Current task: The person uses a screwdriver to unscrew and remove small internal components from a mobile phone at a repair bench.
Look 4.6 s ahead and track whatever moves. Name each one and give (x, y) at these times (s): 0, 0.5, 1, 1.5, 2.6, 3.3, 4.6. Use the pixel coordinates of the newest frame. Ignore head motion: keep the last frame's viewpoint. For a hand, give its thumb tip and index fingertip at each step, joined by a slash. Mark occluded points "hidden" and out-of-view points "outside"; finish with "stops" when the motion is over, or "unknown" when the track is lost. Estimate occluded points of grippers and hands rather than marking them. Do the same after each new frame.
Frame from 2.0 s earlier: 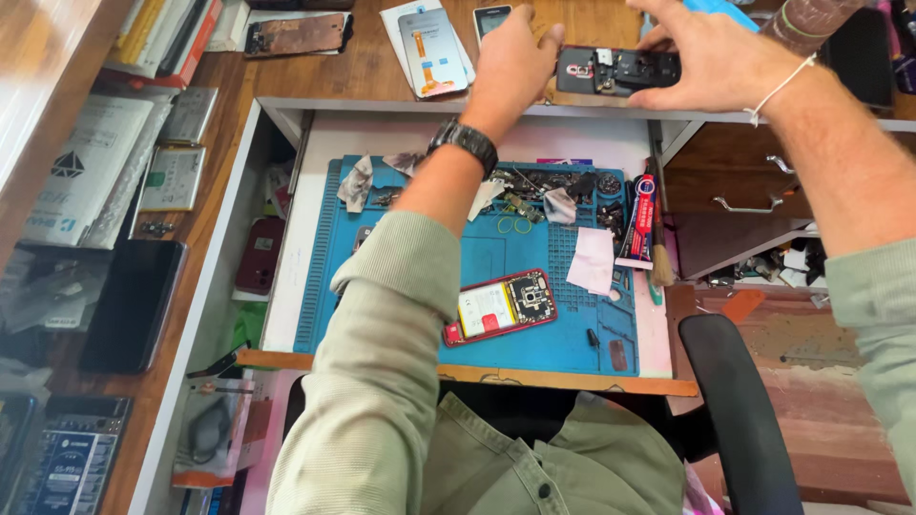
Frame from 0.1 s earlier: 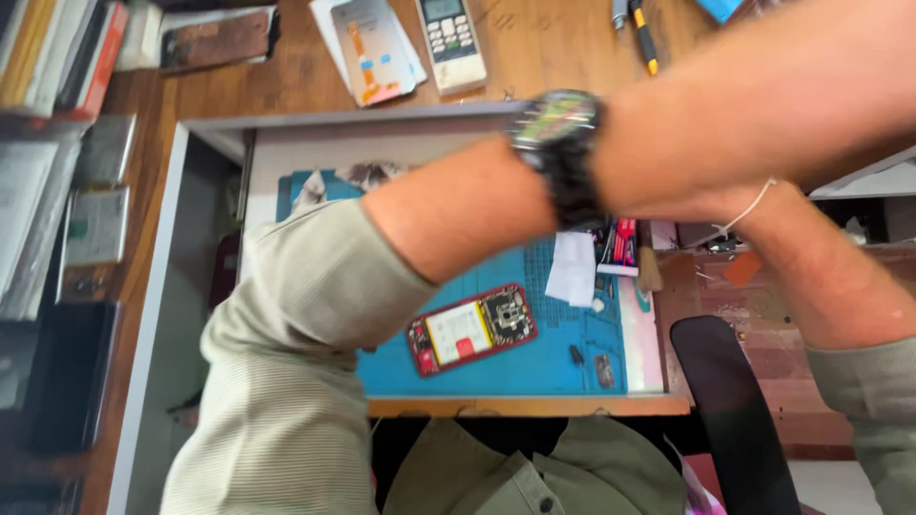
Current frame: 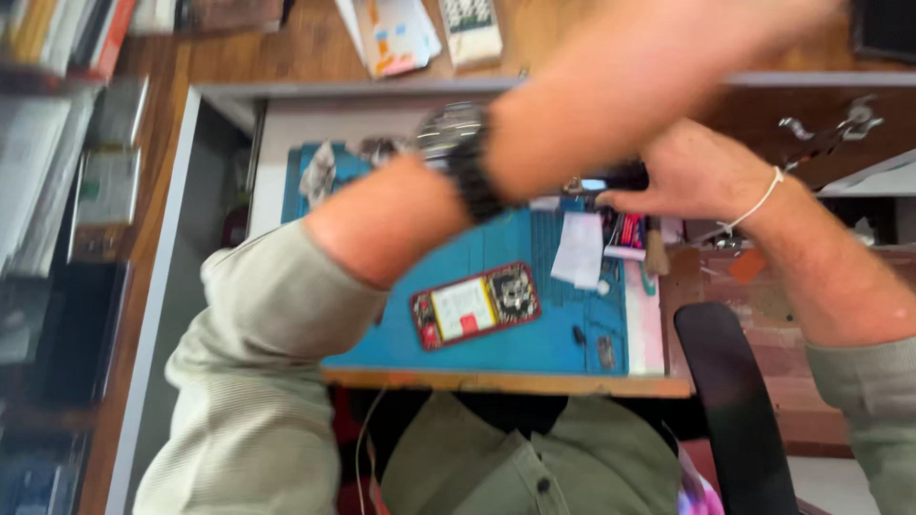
dark phone back cover with black plate: (601, 182) (486, 244) (471, 242) (453, 240) (465, 245) (459, 247) (430, 256)
left hand: (663, 29)/(668, 15) (456, 265)/(475, 258) (433, 222)/(450, 225) (459, 200)/(456, 200) (475, 265)/(451, 234) (436, 207)/(451, 221) (410, 313)/(405, 300)
right hand: (609, 205)/(588, 127) (512, 281)/(503, 184) (520, 298)/(546, 213) (516, 345)/(521, 279) (516, 324)/(516, 277) (501, 224)/(497, 200) (498, 325)/(492, 310)

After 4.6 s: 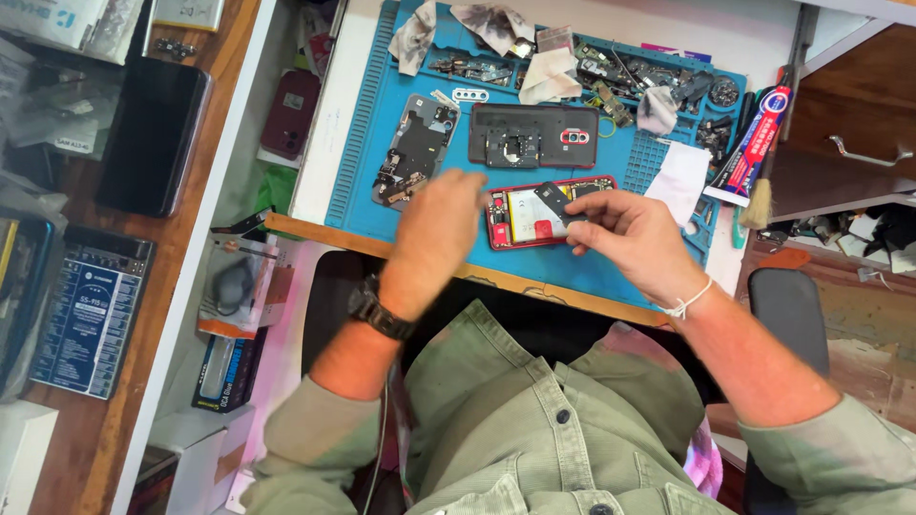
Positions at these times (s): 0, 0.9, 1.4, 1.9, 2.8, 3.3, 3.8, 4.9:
small black speaker module: (560, 202) (522, 221) stops
left hand: (487, 195)/(483, 181) (493, 254)/(501, 237) (518, 272)/(514, 241) (523, 280)/(515, 240) (538, 288)/(526, 237) (543, 290)/(529, 232) (543, 293)/(527, 233) (542, 300)/(527, 236)
right hand: (577, 230)/(571, 213) (523, 206)/(518, 194) (520, 209)/(522, 194) (517, 210)/(530, 195) (536, 234)/(515, 197) (535, 229)/(515, 196) (546, 240)/(527, 219) (557, 263)/(534, 232)

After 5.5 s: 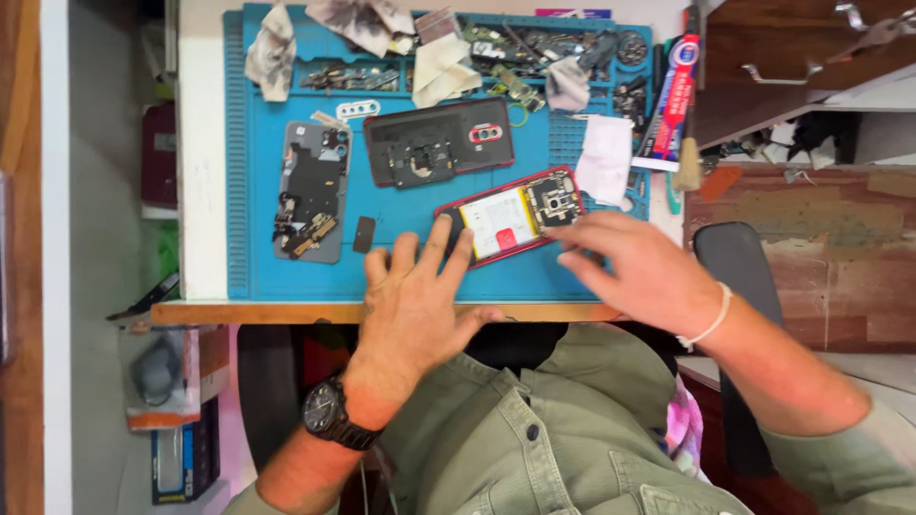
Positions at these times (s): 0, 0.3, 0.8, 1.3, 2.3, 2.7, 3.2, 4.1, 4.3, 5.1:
silver precision screwdriver: hidden hidden hidden outside (516, 49) (520, 56) (499, 129) (501, 131) (498, 133) (464, 172)
left hand: (498, 313)/(462, 233) (497, 315)/(469, 234) (499, 310)/(465, 230) (501, 304)/(472, 245) (508, 297)/(471, 249) (505, 290)/(463, 240) stops
right hand: (567, 261)/(554, 235) (697, 187)/(693, 160) unknown

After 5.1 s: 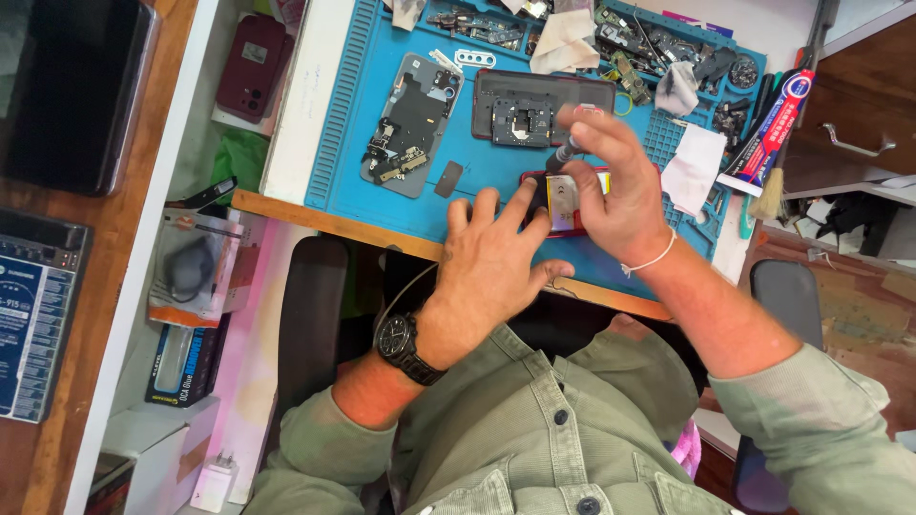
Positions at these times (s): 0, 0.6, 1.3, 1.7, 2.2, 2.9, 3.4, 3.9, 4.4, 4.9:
silver precision screwdriver: (567, 152) (578, 136) (587, 71) (593, 66) (665, 81) (650, 90) (634, 122) (597, 151) (599, 152) (558, 193)
right hand: (570, 168)/(581, 131) (567, 168)/(598, 105) (562, 103)/(629, 34) (567, 95)/(633, 26) (632, 88)/(647, 72) (625, 117)/(703, 57) (608, 142)/(682, 84) (574, 177)/(626, 114) (575, 178)/(630, 117) (567, 199)/(571, 183)

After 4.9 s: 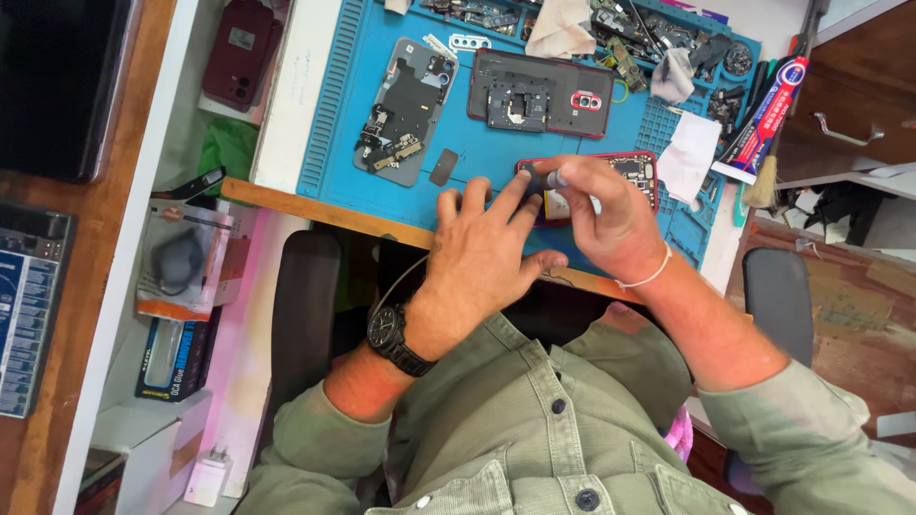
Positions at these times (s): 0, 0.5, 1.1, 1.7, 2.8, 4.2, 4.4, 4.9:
silver precision screwdriver: (551, 180) (564, 168) (568, 165) (571, 165) (646, 78) (585, 170) (584, 170) (583, 177)
left hand: (561, 261)/(534, 200) (562, 262)/(534, 200) (562, 261)/(532, 200) (562, 263)/(533, 201) (554, 268)/(531, 221) stops
right hand: (560, 187)/(564, 169) (559, 185)/(586, 150) (566, 178)/(593, 141) (572, 176)/(593, 142) (618, 110)/(696, 48) (560, 196)/(617, 128) (558, 198)/(617, 130) (557, 207)/(614, 140)

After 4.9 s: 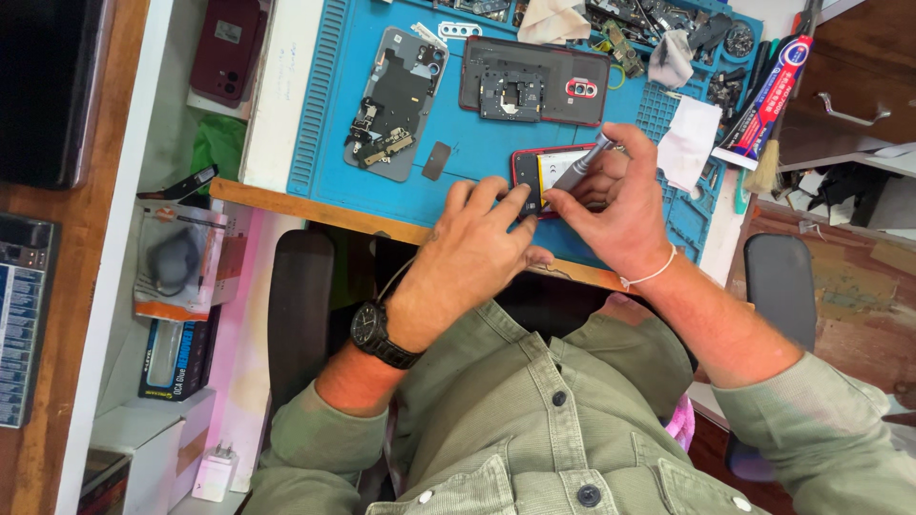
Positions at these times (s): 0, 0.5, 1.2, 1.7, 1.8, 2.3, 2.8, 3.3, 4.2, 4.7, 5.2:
silver precision screwdriver: (580, 167) (562, 206) (570, 198) (561, 188) (579, 143) (624, 14) (606, 18) (591, 132) (578, 131) (580, 129) (573, 141)
left hand: (544, 264)/(529, 221) (543, 259)/(523, 226) (543, 257)/(518, 232) (541, 252)/(519, 229) (541, 252)/(517, 231) (545, 251)/(518, 232) (546, 254)/(520, 233) (535, 239)/(511, 222) (536, 242)/(519, 204) stops
right hand: (554, 199)/(610, 128) (554, 221)/(571, 194) (561, 213)/(587, 181) (553, 217)/(576, 166) (566, 178)/(609, 106) (596, 45)/outside (584, 44)/outside (569, 158)/(626, 91) (559, 159)/(616, 90) (559, 156)/(615, 89) (554, 169)/(610, 103)

